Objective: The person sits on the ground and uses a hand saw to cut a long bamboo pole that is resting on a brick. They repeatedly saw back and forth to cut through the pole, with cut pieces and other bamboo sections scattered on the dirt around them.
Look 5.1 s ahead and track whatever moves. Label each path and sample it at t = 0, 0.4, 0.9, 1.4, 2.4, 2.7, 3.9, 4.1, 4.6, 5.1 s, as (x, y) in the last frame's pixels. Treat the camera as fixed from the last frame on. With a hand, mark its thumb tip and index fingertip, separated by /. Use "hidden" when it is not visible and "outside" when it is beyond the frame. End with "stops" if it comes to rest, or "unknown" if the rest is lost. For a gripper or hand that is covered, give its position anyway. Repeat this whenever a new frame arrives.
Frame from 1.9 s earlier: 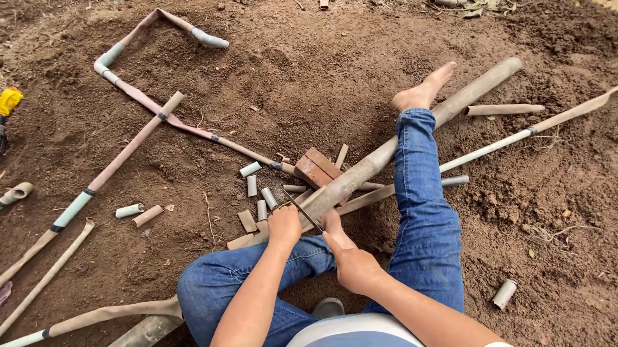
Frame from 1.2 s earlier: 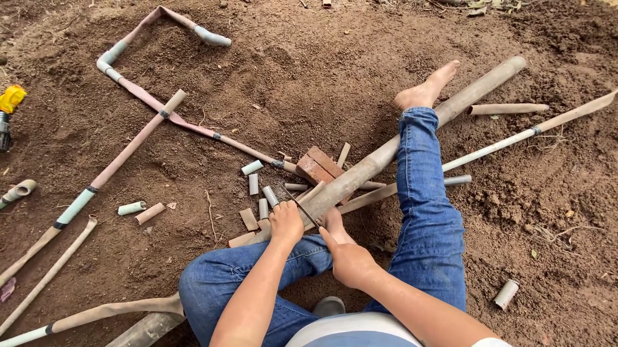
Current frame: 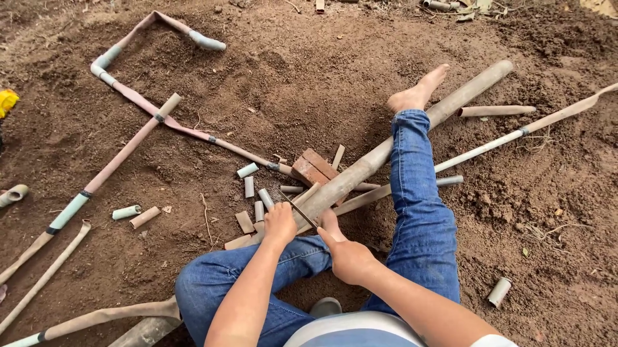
thin hand saw: (302, 214) (304, 216) (305, 214) (305, 215) (310, 219) (314, 223) (307, 211) (316, 202) (302, 207) (296, 204)
short flat tan strip: (304, 197) (304, 196) (304, 194) (302, 195) (301, 191) (294, 184) (300, 177) (300, 184) (306, 197) (303, 198)
left hand: (287, 219)/(286, 212) (288, 217)/(286, 211) (287, 217)/(287, 212) (288, 216)/(287, 212) (284, 201)/(293, 214) (281, 199)/(295, 205) (280, 184)/(284, 198) (282, 190)/(282, 202) (287, 201)/(287, 209) (284, 205)/(286, 212)
right hand: (340, 257)/(321, 229) (340, 261)/(323, 232) (342, 259)/(324, 232) (342, 261)/(324, 232) (341, 262)/(331, 232) (342, 254)/(336, 231) (333, 248)/(329, 241) (341, 244)/(335, 232) (330, 238)/(328, 223) (329, 238)/(322, 218)

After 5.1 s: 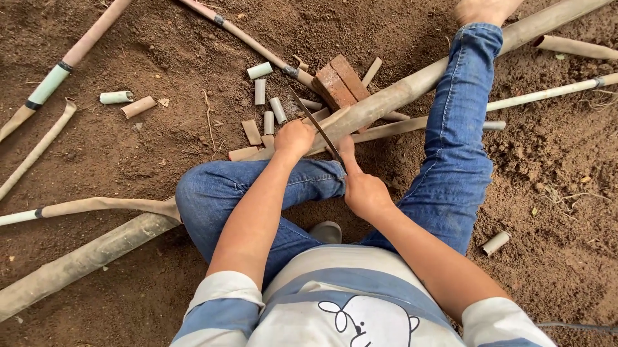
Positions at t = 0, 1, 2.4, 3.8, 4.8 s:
thin hand saw: (320, 130) (324, 145) (325, 147) (321, 138) (315, 138)
short flat tan strip: (326, 122) (321, 127) (331, 135) stops
left hand: (304, 127)/(304, 134) (304, 132)/(302, 143) (311, 137)/(308, 149) stops
right hand: (349, 175)/(346, 151) (348, 192)/(355, 152) (348, 188)/(349, 168) (346, 188)/(346, 170) (336, 176)/(337, 165)

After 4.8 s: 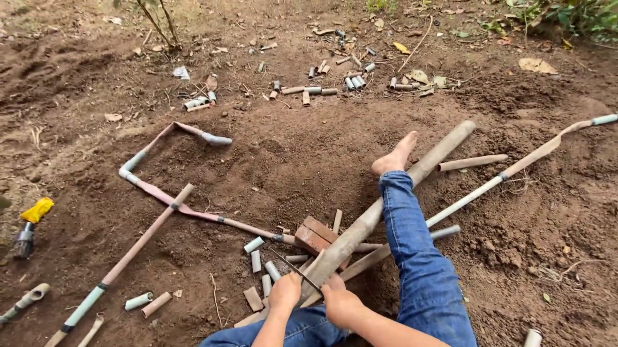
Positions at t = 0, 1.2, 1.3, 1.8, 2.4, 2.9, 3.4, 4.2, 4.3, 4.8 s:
right hand: (327, 302)/(325, 292) (332, 303)/(323, 285) (332, 305)/(323, 286) (335, 309)/(323, 286) (334, 312)/(324, 291) (332, 310)/(326, 294) (331, 300)/(319, 282) (324, 298)/(318, 282) (324, 295)/(324, 275) (333, 301)/(319, 283)

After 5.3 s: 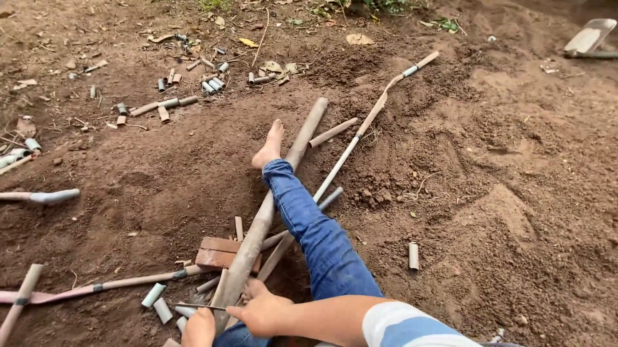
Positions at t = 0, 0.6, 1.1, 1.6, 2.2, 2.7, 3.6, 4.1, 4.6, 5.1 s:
thin hand saw: (204, 307) (206, 312) (202, 312) (199, 310) (198, 311) (206, 313) (221, 315) (225, 309) (220, 311) (217, 312)
short flat tan strip: (219, 289) (218, 295) (217, 291) (214, 290) (212, 291) (207, 299) (217, 295) (218, 289) (215, 291) (212, 292)
left hand: (199, 308)/(202, 319) (200, 313)/(206, 325) (197, 311)/(209, 323) (195, 312)/(213, 325) (193, 313)/(212, 325) (196, 312)/(206, 322) (194, 313)/(205, 322) (213, 317)/(211, 313) (208, 317)/(205, 315) (203, 320)/(203, 315)
right hand: (233, 314)/(246, 283) (237, 318)/(246, 286) (234, 318)/(238, 286) (248, 328)/(231, 312) (253, 332)/(230, 315) (254, 332)/(234, 317) (259, 209)/(268, 171) (250, 167)/(271, 127) stops

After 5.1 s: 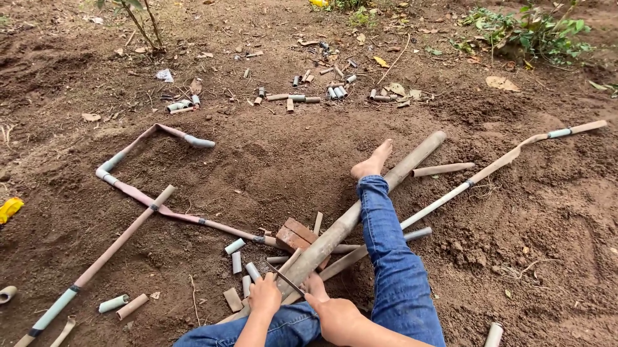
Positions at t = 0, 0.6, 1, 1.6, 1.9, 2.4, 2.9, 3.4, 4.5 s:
right hand: (360, 170)/(390, 142) (358, 162)/(388, 143) (360, 167)/(389, 140) (357, 167)/(389, 142) (357, 158)/(389, 145) (359, 162)/(389, 143) (364, 167)/(393, 140) (362, 167)/(393, 139) (354, 159)/(387, 139)

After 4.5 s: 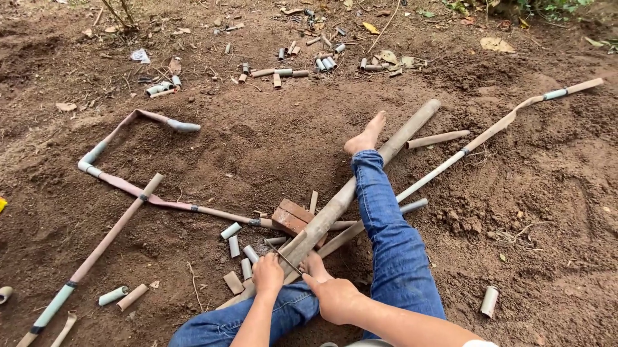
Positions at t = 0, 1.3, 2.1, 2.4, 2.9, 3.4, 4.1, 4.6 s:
right hand: (349, 137)/(383, 115) (316, 297)/(308, 279) (334, 305)/(316, 288) (332, 300)/(316, 282) (330, 303)/(315, 281) (327, 302)/(311, 282) (328, 305)/(315, 289) (326, 303)/(311, 284)

